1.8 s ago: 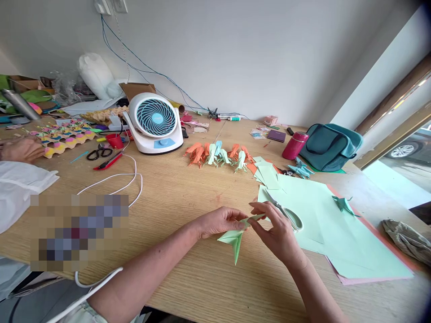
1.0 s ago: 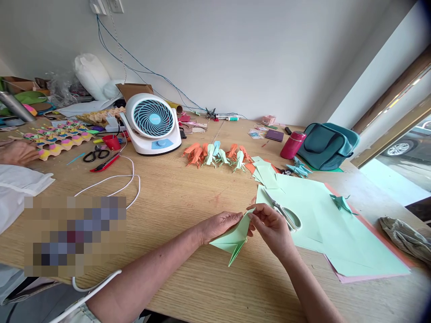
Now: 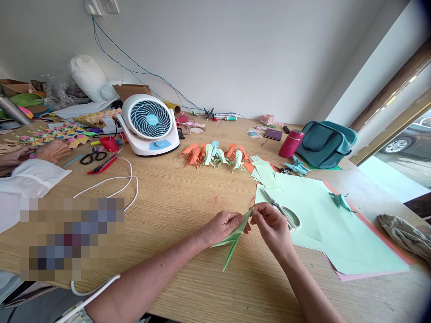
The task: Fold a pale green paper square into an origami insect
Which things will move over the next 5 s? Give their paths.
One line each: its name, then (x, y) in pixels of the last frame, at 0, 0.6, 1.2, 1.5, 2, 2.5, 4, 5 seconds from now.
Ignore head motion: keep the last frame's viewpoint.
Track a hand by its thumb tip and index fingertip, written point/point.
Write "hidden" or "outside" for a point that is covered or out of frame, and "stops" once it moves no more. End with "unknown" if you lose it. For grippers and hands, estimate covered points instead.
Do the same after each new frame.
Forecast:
pale green folded origami paper: (236, 234) (236, 234) (236, 236) (235, 235) (237, 235) (236, 236) (238, 214) (239, 221)
left hand: (248, 215)/(251, 232) (248, 216)/(251, 234) (250, 220)/(250, 233) (249, 218)/(246, 232) (249, 220)/(246, 231) (249, 220)/(249, 228) (239, 216)/(249, 206) (239, 216)/(251, 205)
right hand: (252, 209)/(252, 217) (254, 209)/(252, 216) (254, 208)/(252, 217) (244, 215)/(246, 216) (246, 213)/(246, 218) (251, 210)/(244, 215) (252, 217)/(246, 215) (251, 222)/(241, 216)

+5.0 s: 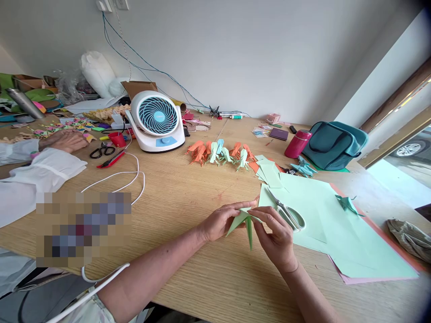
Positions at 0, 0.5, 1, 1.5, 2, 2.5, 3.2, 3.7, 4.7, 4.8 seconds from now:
pale green folded origami paper: (244, 219) (241, 220) (242, 220) (240, 221) (242, 221) (241, 216) (246, 212) (248, 213) stops
left hand: (244, 214)/(257, 204) (247, 208)/(255, 206) (248, 211)/(257, 205) (244, 210)/(255, 204) (246, 219)/(256, 205) (240, 211)/(251, 200) (244, 214)/(249, 215) (248, 215)/(248, 214) (245, 207)/(243, 207) (246, 208)/(244, 208)
right hand: (256, 220)/(247, 214) (252, 222)/(242, 216) (248, 224)/(241, 221) (247, 224)/(236, 217) (252, 223)/(238, 218) (252, 215)/(247, 203) (251, 211)/(252, 215) (255, 209)/(253, 215) (258, 209)/(255, 212) (258, 210)/(255, 211)

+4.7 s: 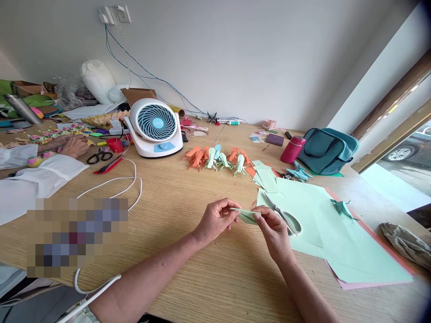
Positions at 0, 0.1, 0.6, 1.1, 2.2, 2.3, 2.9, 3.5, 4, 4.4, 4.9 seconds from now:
pale green folded origami paper: (246, 216) (246, 216) (247, 219) (247, 220) (247, 221) (247, 222) (245, 227) (248, 227) (250, 224) (252, 223) (249, 208)
left hand: (242, 212)/(240, 212) (242, 213)/(241, 213) (244, 215)/(245, 215) (244, 215)/(247, 216) (243, 216)/(244, 220) (243, 217)/(244, 221) (243, 218)/(242, 222) (242, 218)/(243, 221) (241, 218)/(240, 222) (242, 220)/(243, 225) (243, 211)/(245, 217)
right hand: (255, 214)/(252, 217) (255, 215)/(252, 217) (252, 219)/(249, 220) (250, 219)/(247, 219) (251, 218)/(249, 221) (250, 219)/(248, 222) (249, 218)/(243, 218) (251, 217)/(248, 223) (254, 216)/(251, 220) (256, 213)/(253, 217) (248, 213)/(242, 214)

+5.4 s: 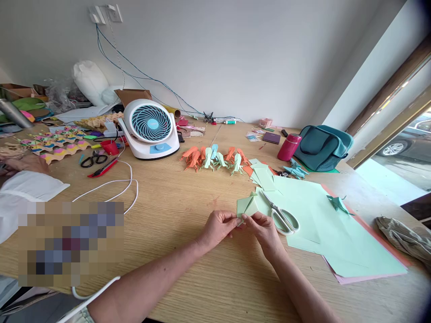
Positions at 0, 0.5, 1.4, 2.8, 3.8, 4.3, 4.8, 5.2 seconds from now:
pale green folded origami paper: (246, 208) (237, 217) (231, 214) (234, 213) (239, 212) (237, 209) (232, 205) (229, 196)
left hand: (245, 220)/(245, 226) (240, 212)/(238, 213) (233, 203)/(228, 212) (238, 213)/(228, 224) (237, 215)/(230, 221) (238, 216)/(231, 221) (236, 214)/(228, 222) (231, 204)/(223, 214)
right hand: (241, 217)/(242, 223) (233, 225)/(239, 235) (231, 225)/(231, 239) (229, 229)/(235, 246) (230, 227)/(236, 244) (231, 227)/(236, 242) (226, 222)/(231, 238) (224, 212)/(226, 226)

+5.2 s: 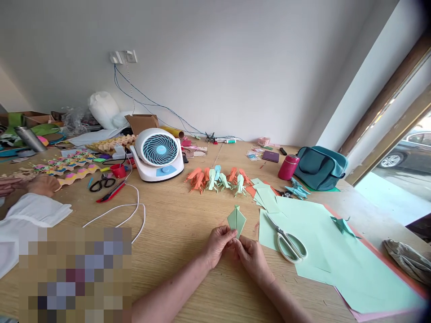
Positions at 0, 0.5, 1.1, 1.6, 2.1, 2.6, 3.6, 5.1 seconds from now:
pale green folded origami paper: (236, 222) (239, 222) (238, 223) (237, 225) (237, 226) (233, 229) (232, 236) (231, 241)
right hand: (232, 239)/(234, 253) (233, 241)/(236, 258) (233, 243)/(239, 258) (232, 245)/(239, 259) (233, 244)/(237, 262) (231, 248)/(236, 264) (230, 251)/(238, 266) (230, 252)/(238, 268)

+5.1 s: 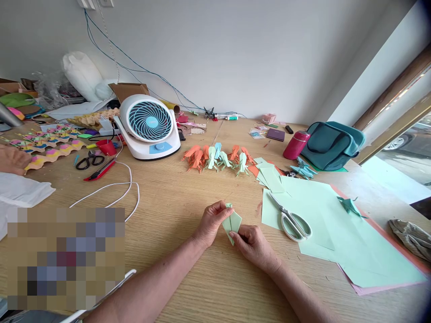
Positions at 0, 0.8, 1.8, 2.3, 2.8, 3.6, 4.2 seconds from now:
pale green folded origami paper: (232, 222) (233, 231) (238, 235) (237, 233) (230, 220) (235, 213) (240, 210)
left hand: (234, 209)/(227, 216) (239, 214)/(229, 222) (243, 218)/(233, 226) (240, 213)/(231, 224) (230, 203)/(225, 214) (232, 204)/(229, 215) (233, 206)/(232, 216)
right hand: (230, 233)/(239, 247) (235, 226)/(243, 244) (230, 229)/(242, 238) (228, 231)/(245, 239) (230, 233)/(240, 246) (233, 226)/(235, 239) (236, 224)/(238, 235)

